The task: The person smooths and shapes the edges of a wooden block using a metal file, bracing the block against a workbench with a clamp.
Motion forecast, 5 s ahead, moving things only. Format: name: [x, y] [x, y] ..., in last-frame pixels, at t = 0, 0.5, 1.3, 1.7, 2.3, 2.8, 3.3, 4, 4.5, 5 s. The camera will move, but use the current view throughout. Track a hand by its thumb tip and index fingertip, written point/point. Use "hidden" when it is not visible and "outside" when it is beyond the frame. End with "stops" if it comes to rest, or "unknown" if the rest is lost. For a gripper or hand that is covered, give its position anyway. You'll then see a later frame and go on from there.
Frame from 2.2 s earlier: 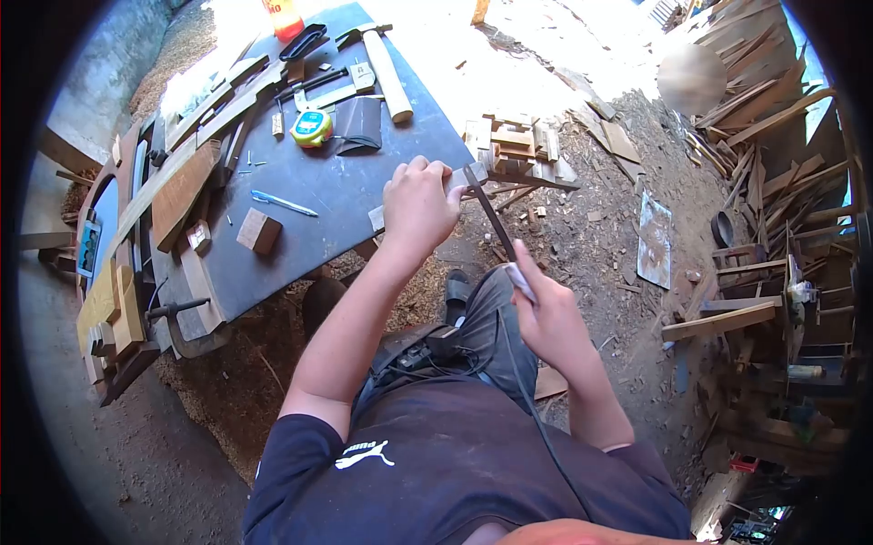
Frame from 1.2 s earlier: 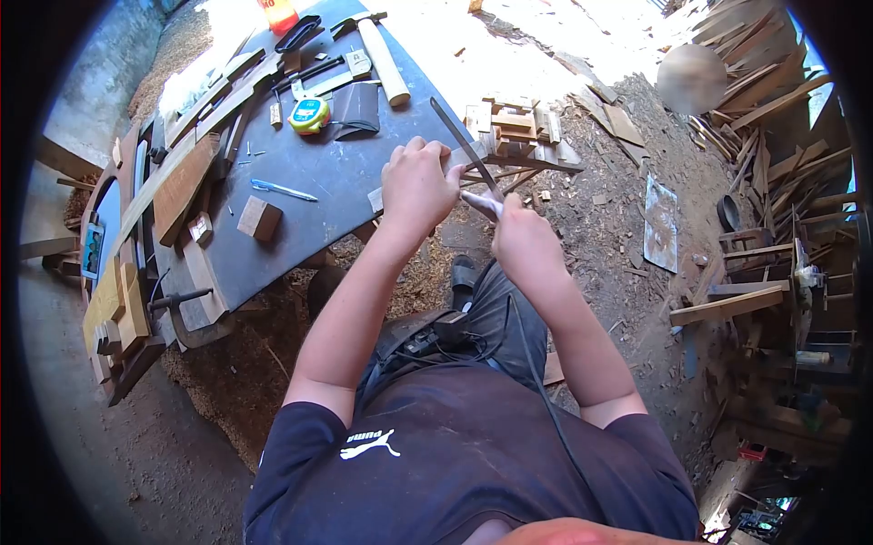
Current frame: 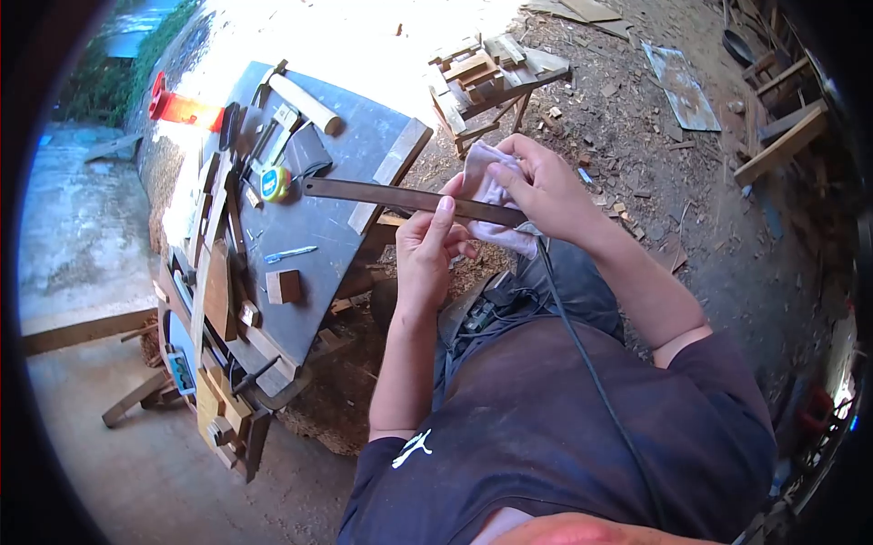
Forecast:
flat dark metal file blade: [416, 200] [436, 207] [477, 199] [471, 204] [449, 203] [442, 202] [433, 159] [429, 181] [398, 157] [419, 155]
pale pink cloth rag: [491, 193] [499, 222] [506, 182] [506, 183] [487, 206] [483, 204] [485, 198] [502, 216] [436, 184] [449, 182]
left hand: [440, 198]/[459, 183] [442, 202]/[429, 177] [499, 201]/[482, 188] [506, 204]/[478, 189] [475, 207]/[474, 198] [480, 202]/[479, 204] [479, 194]/[469, 183] [485, 213]/[476, 203] [399, 204]/[382, 199] [405, 159]/[389, 150]
right hand: [493, 172]/[491, 168] [494, 206]/[492, 189] [510, 189]/[498, 187] [511, 191]/[497, 188] [511, 225]/[497, 214] [509, 250]/[486, 230] [500, 195]/[499, 189] [499, 194]/[505, 228] [466, 194]/[425, 151] [482, 196]/[443, 157]

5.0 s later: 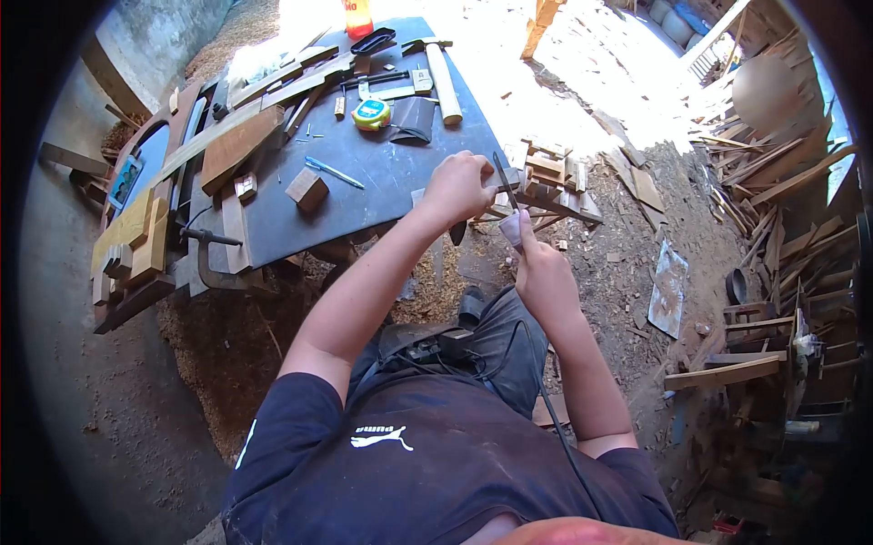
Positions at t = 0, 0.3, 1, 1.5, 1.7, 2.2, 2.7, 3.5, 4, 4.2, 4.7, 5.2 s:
flat dark metal file blade: [510, 195] [499, 178] [485, 161] [498, 175] [502, 175] [500, 165] [507, 191] [500, 183] [512, 209] [501, 184] [498, 170] [497, 174]
pale pink cloth rag: [513, 229] [505, 213] [490, 191] [503, 207] [505, 210] [500, 192] [512, 227] [506, 215] [520, 245] [509, 219] [505, 203] [505, 209]
left hand: [493, 189]/[485, 174] [487, 187]/[482, 176] [474, 163]/[464, 177] [483, 184]/[473, 194] [486, 186]/[476, 195] [491, 188]/[481, 191] [485, 189]/[478, 192] [486, 190]/[471, 193] [415, 254]/[391, 186] [417, 436]/[412, 435] [423, 414]/[436, 385] [419, 354]/[425, 304]
right hand: [526, 255]/[525, 210] [521, 241]/[516, 199] [512, 219]/[502, 178] [516, 233]/[515, 191] [521, 241]/[519, 198] [518, 230]/[512, 187] [517, 256]/[518, 209] [514, 240]/[517, 197] [527, 266]/[526, 225] [521, 242]/[521, 207] [519, 239]/[520, 204] [512, 233]/[512, 190]

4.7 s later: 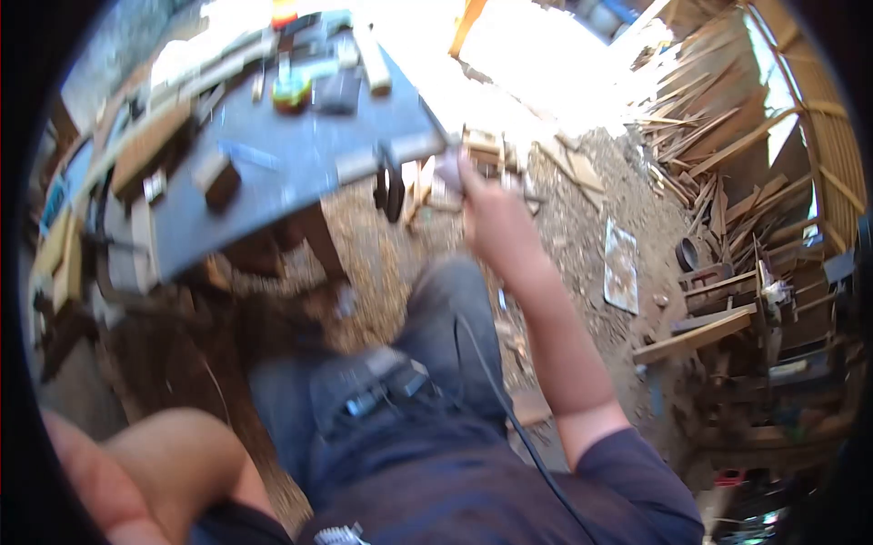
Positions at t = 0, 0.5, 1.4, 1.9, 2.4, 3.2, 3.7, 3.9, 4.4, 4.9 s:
flat dark metal file blade: [439, 129] [438, 131] [455, 156] [434, 123] [431, 127] [448, 148] [442, 126] [449, 156] [455, 161] [436, 119]
pale pink cloth rag: [450, 168] [452, 171] [464, 204] [445, 159] [442, 167] [454, 200] [446, 171] [449, 207] [466, 208] [453, 160]
left hand: [388, 461]/[405, 409] [362, 359]/[357, 260] [367, 184]/[368, 149] [370, 183]/[367, 152] [366, 185]/[365, 156] [370, 183]/[363, 155] [368, 184]/[364, 155] [370, 184]/[367, 154] [382, 157]/[385, 128] [441, 154]/[427, 148]
right hand: [472, 208]/[468, 166] [463, 198]/[458, 146] [485, 235]/[476, 178] [478, 192]/[461, 143] [474, 204]/[458, 148] [462, 220]/[465, 167] [453, 195]/[461, 147] [454, 216]/[465, 170] [489, 262]/[500, 202] [476, 215]/[479, 158]

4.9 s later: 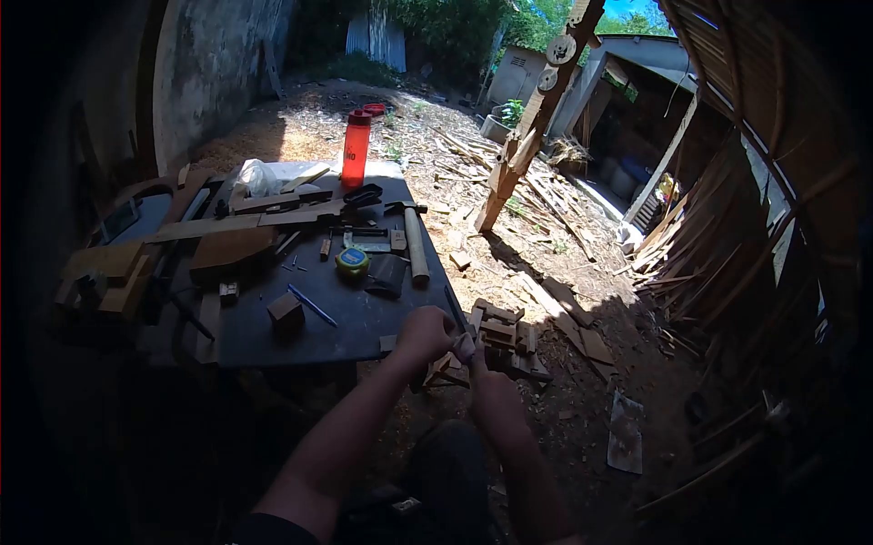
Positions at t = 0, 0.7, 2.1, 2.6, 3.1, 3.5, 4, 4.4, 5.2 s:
right hand: [477, 391]/[485, 349] [474, 386]/[473, 344] [473, 370]/[468, 334] [475, 377]/[472, 339] [472, 394]/[471, 357] [470, 373]/[469, 338] [474, 380]/[474, 343] [471, 365]/[469, 327] [471, 386]/[476, 348]

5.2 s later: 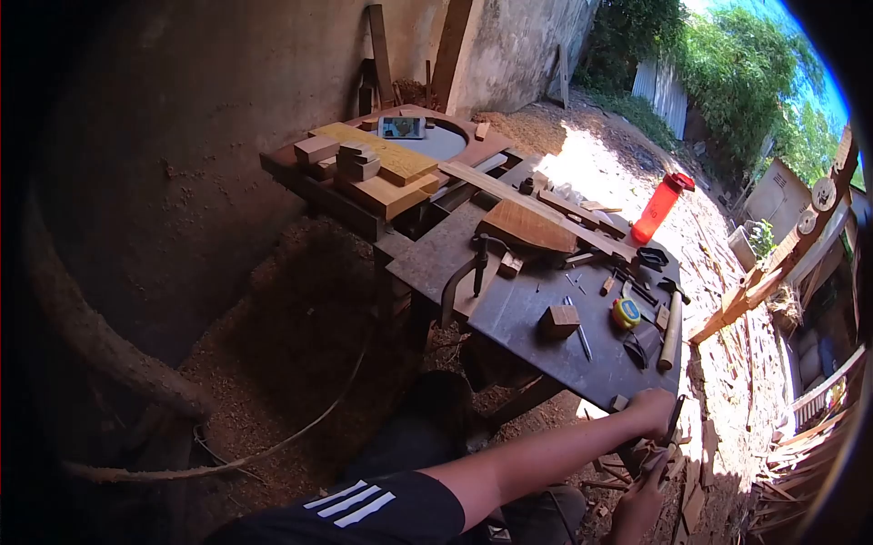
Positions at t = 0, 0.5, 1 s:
flat dark metal file blade: [671, 425] [665, 445] [672, 426]
pale pink cloth rag: [656, 461] [648, 485] [658, 459]
right hand: [641, 479]/[669, 451] [635, 499]/[666, 470] [648, 482]/[671, 455]

